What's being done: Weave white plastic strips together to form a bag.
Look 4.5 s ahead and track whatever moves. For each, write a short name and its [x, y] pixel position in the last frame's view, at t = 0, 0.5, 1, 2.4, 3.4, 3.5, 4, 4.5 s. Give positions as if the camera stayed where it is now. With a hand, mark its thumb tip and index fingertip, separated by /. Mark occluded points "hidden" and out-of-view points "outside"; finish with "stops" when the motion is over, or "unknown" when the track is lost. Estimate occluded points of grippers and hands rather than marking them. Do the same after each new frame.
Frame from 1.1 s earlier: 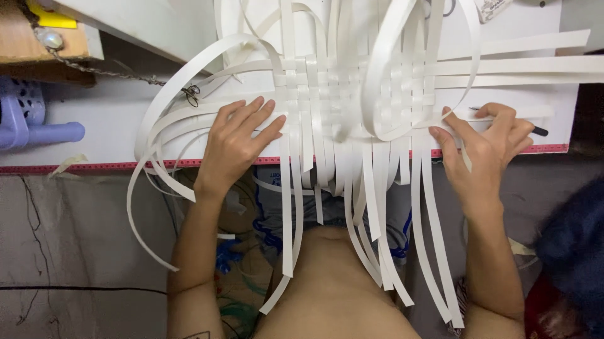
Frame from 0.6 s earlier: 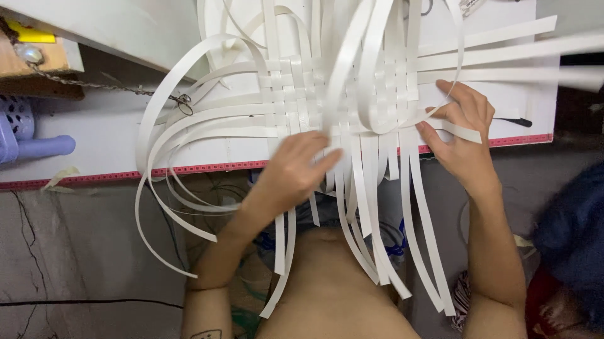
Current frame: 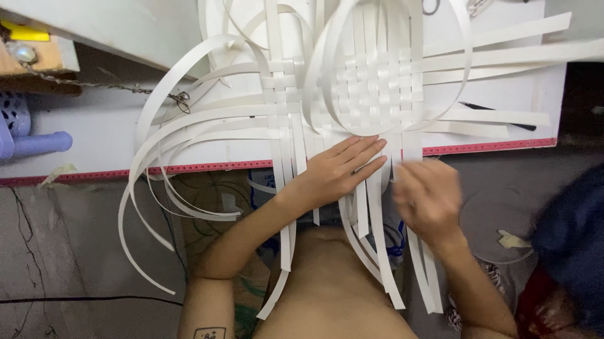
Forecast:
left hand: [369, 165]/[388, 156] [369, 174]/[376, 169] [364, 179]/[373, 172] [353, 189]/[363, 180] [383, 153]/[390, 133] [381, 152]/[393, 129] [381, 147]/[404, 126] [388, 133]/[405, 124]
right hand: [399, 179]/[395, 169] [378, 154]/[377, 131] [380, 151]/[376, 120] [362, 148]/[356, 120] [442, 127]/[427, 110] [473, 128]/[461, 116] [452, 124]/[455, 115] [476, 111]/[493, 94]

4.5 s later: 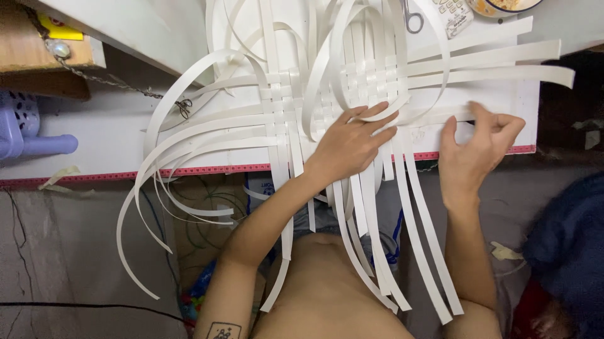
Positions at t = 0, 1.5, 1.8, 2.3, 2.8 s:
left hand: [377, 139]/[392, 131] [373, 114]/[388, 95] [360, 105]/[368, 66] [353, 100]/[364, 69] [352, 98]/[364, 68]
right hand: [456, 119]/[470, 103] [407, 107]/[409, 80] [435, 100]/[439, 108] [567, 69]/[505, 90] [538, 70]/[497, 92]

